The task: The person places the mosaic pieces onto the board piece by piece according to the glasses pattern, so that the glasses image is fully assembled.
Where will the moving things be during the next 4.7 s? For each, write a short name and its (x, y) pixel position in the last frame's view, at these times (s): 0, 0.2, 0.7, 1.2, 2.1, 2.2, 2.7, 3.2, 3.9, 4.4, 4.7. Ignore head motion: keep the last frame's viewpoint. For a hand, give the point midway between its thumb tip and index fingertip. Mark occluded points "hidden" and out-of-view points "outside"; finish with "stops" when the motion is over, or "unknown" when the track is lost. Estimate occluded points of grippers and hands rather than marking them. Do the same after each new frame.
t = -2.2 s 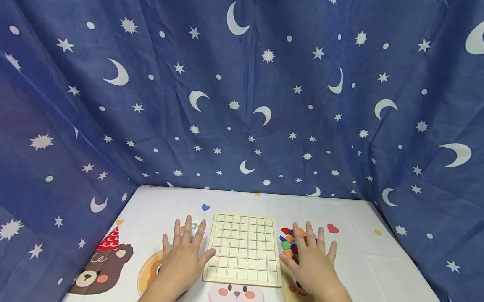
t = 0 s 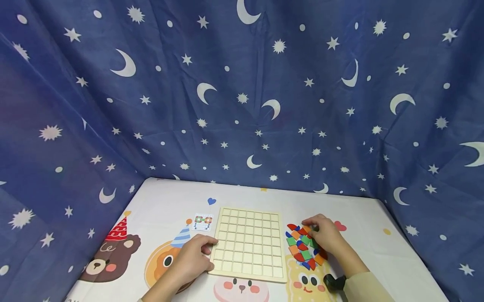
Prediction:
orange square tile: (309, 231) (309, 230) (310, 229) (304, 225) (268, 223) stops
right hand: (304, 228) (305, 229) (308, 230) (303, 224) (270, 221) (269, 221) (267, 222) (266, 223) (266, 223) (274, 219) (287, 220)

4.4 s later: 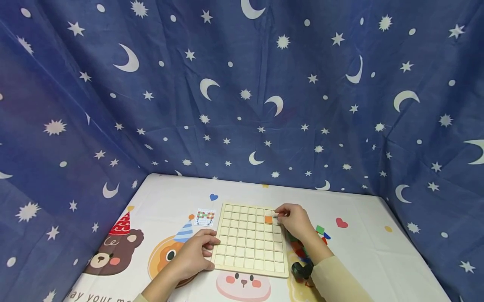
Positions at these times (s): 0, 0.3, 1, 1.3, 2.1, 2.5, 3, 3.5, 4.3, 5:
red quarter-circle tile: (293, 223) (293, 223) (293, 223) (293, 222) (289, 220) (279, 219) stops
right hand: (276, 216) (289, 217) (292, 220) (290, 223) (290, 219) (280, 218) (277, 220) (277, 221) (295, 231) (296, 233)

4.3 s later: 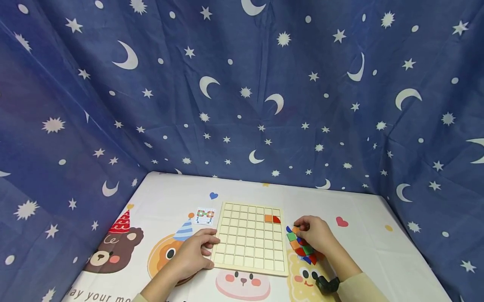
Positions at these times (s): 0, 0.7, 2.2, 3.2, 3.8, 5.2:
orange square tile: (296, 230) (298, 230) (279, 227) stops
right hand: (295, 230) (296, 232) (280, 225) (277, 226) (296, 228) (302, 245)

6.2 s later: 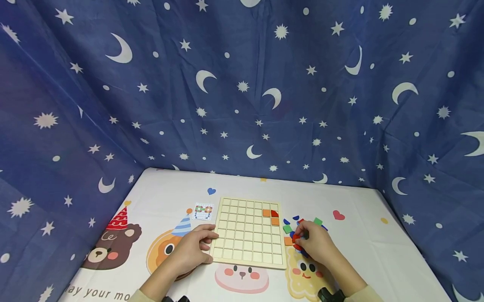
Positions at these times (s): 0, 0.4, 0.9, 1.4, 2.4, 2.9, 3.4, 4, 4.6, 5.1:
red quarter-circle tile: (296, 237) (295, 239) (288, 232) (275, 229) stops
orange square tile: (288, 241) (288, 241) (288, 241) (288, 241) (288, 241) (288, 241) (288, 241) (289, 241) (287, 234) (274, 227)
right hand: (295, 238) (297, 237) (289, 229) (277, 227) (274, 229) (278, 227) (286, 233) (287, 242) (287, 232) (273, 225)

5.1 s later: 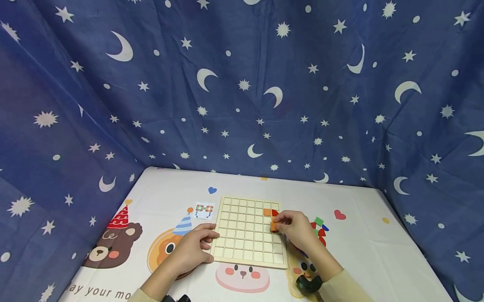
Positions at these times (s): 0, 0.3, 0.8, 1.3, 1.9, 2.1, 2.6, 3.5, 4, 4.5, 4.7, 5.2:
red quarter-circle tile: hidden (304, 222) (304, 222) (304, 222) (304, 222) (304, 222) (304, 222) (305, 223) (295, 220) (276, 222) (269, 223) (261, 225)
right hand: (274, 225) (269, 225) (266, 228) (266, 229) (279, 230) (289, 229) (306, 224) (306, 222) (296, 219) (278, 222) (272, 223) (264, 225)

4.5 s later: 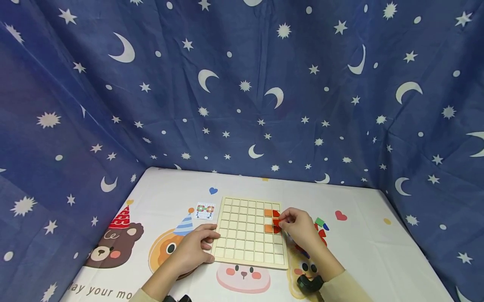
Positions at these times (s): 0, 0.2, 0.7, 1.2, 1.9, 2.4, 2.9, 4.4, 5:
red quarter-circle tile: (277, 222) (270, 223) (262, 225) stops
right hand: (279, 222) (273, 223) (265, 225) (262, 226) (261, 229) (262, 228) (280, 227) (316, 247) (315, 247)

